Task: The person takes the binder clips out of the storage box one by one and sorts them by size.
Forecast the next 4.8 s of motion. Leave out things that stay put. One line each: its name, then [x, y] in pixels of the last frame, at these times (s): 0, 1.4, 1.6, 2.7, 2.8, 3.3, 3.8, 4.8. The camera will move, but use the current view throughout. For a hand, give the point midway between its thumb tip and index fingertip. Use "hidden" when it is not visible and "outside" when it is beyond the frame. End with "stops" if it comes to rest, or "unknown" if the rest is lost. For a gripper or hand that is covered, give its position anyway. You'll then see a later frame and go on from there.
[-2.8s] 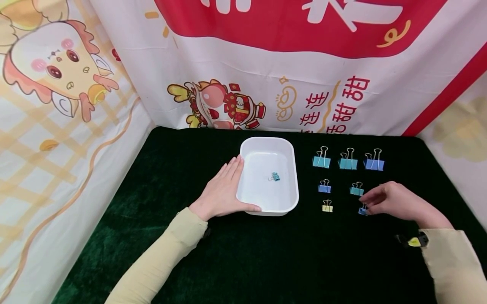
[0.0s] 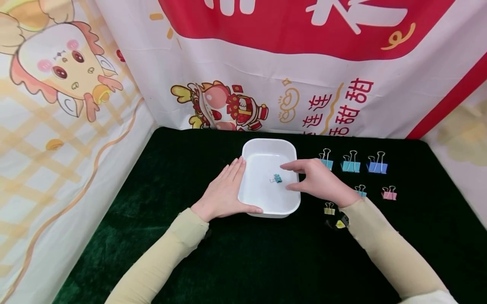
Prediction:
small teal binder clip: [278, 178] [277, 177] [277, 178] [271, 187] [271, 187] [271, 183] [279, 178] [312, 171]
right hand: [280, 178] [271, 179] [271, 179] [268, 187] [268, 187] [268, 184] [275, 178] [309, 170]

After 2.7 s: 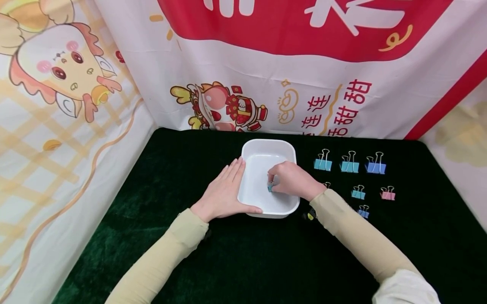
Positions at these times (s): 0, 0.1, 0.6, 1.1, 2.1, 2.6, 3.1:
small teal binder clip: [270, 187] [270, 188] [271, 184] [279, 178] [311, 172] [336, 173] [362, 182]
right hand: [267, 187] [267, 188] [267, 184] [274, 178] [308, 170] [333, 171] [359, 180]

